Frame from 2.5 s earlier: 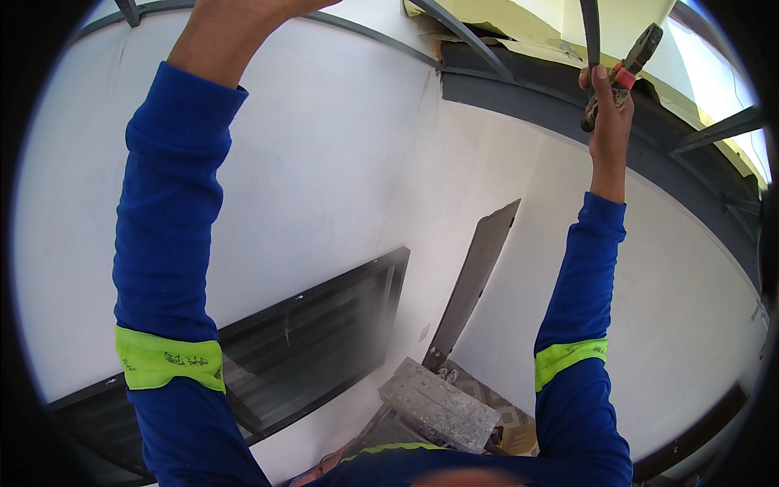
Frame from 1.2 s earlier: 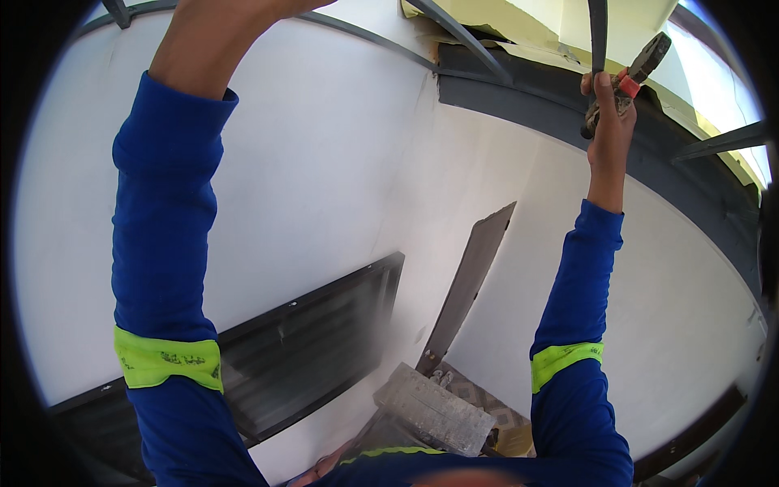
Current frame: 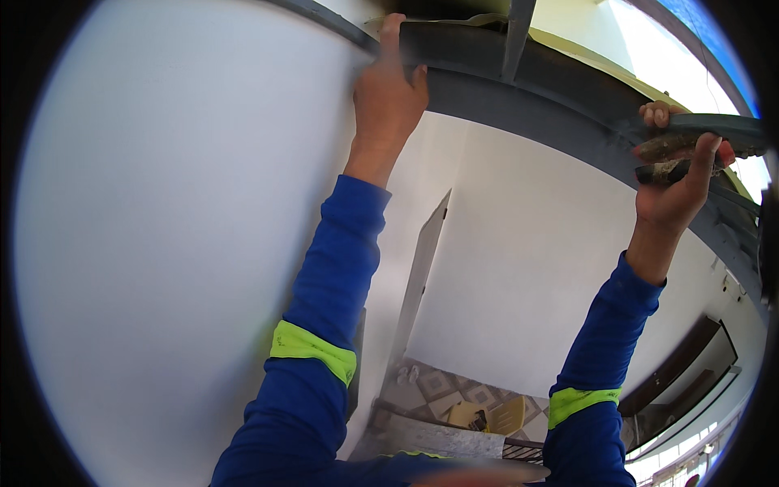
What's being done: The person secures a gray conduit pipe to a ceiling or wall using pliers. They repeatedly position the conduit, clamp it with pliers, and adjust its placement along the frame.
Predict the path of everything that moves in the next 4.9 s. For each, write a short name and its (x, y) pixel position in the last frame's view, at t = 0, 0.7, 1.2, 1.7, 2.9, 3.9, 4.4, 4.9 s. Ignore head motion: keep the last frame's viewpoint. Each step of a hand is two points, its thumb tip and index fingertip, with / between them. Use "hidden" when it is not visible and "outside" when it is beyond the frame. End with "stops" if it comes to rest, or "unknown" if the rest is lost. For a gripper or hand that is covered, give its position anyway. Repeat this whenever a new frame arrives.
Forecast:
red and black handled pliers: (704, 157) (687, 157) (674, 168) hidden (697, 156) stops
left hand: (418, 73)/(394, 20) (464, 104)/(442, 66) (609, 469)/(581, 394) (487, 122)/(456, 78) (423, 54)/(409, 15) (417, 58)/(407, 17) stops
right hand: (714, 136)/(669, 107) (714, 139)/(705, 119) (698, 163)/(712, 115) unknown

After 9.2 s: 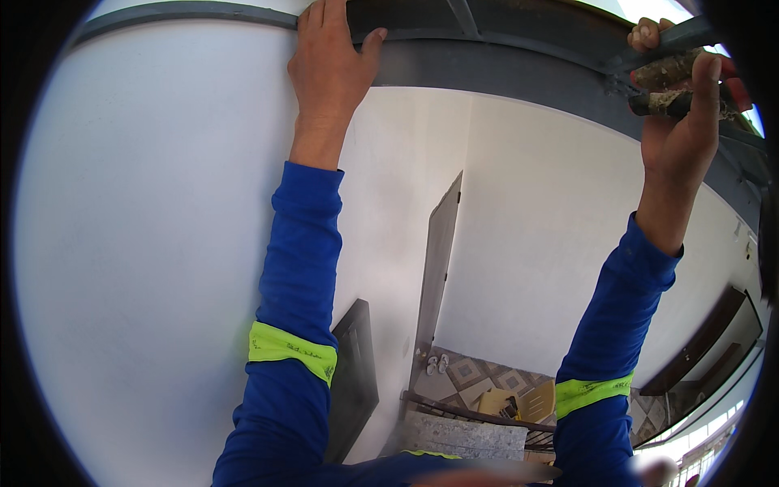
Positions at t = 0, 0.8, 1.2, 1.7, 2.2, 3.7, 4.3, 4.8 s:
right hand: (712, 64)/(662, 25) (712, 64)/(660, 26) (709, 63)/(661, 27) (708, 64)/(659, 25) (707, 62)/(657, 23) (690, 46)/(651, 25) stops

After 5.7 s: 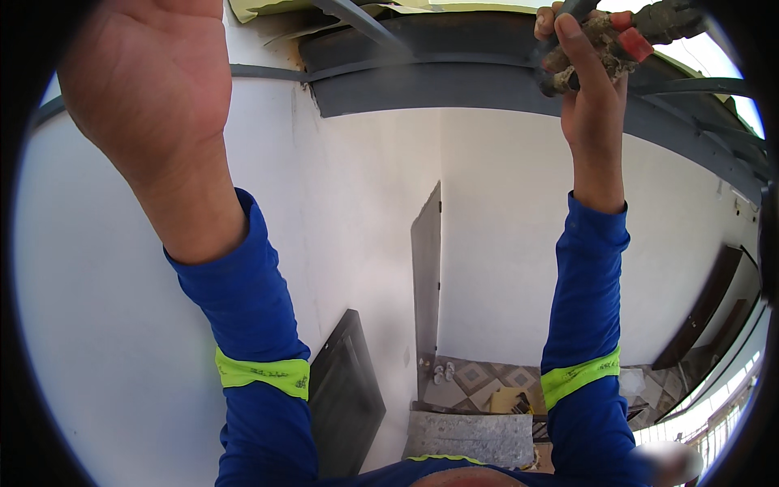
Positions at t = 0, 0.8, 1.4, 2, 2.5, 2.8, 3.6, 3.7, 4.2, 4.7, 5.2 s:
red and black handled pliers: (621, 43) (615, 47) (616, 52) (619, 51) (620, 54) (612, 53) (618, 51) (625, 51) (631, 55) (627, 52) (625, 51)
right hand: (567, 17)/(573, 13) (558, 20)/(568, 13) (563, 17)/(572, 9) (574, 30)/(563, 11) (575, 26)/(561, 7) (568, 29)/(560, 18) (571, 25)/(573, 17) (577, 24)/(568, 12) (582, 27)/(565, 10) (572, 26)/(563, 12) (572, 25)/(566, 10)

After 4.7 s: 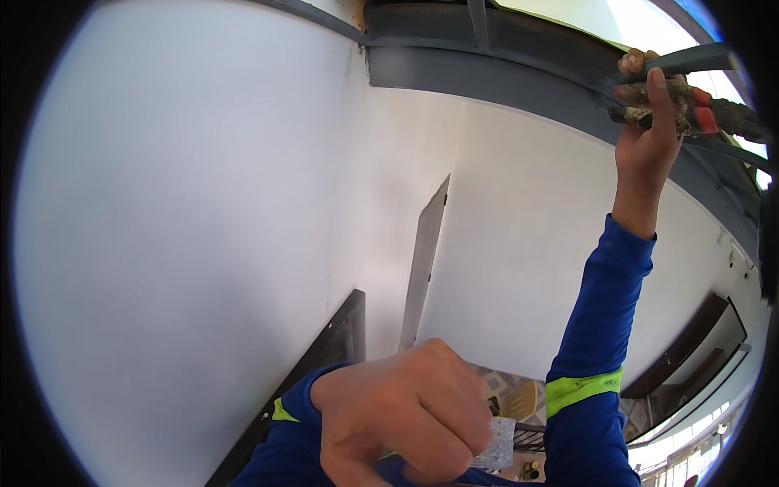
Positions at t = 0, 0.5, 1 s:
left hand: outside/(403, 473) (478, 285)/(469, 270) (382, 41)/outside
right hand: (653, 72)/(646, 56) (653, 71)/(649, 56) (654, 68)/(660, 71)

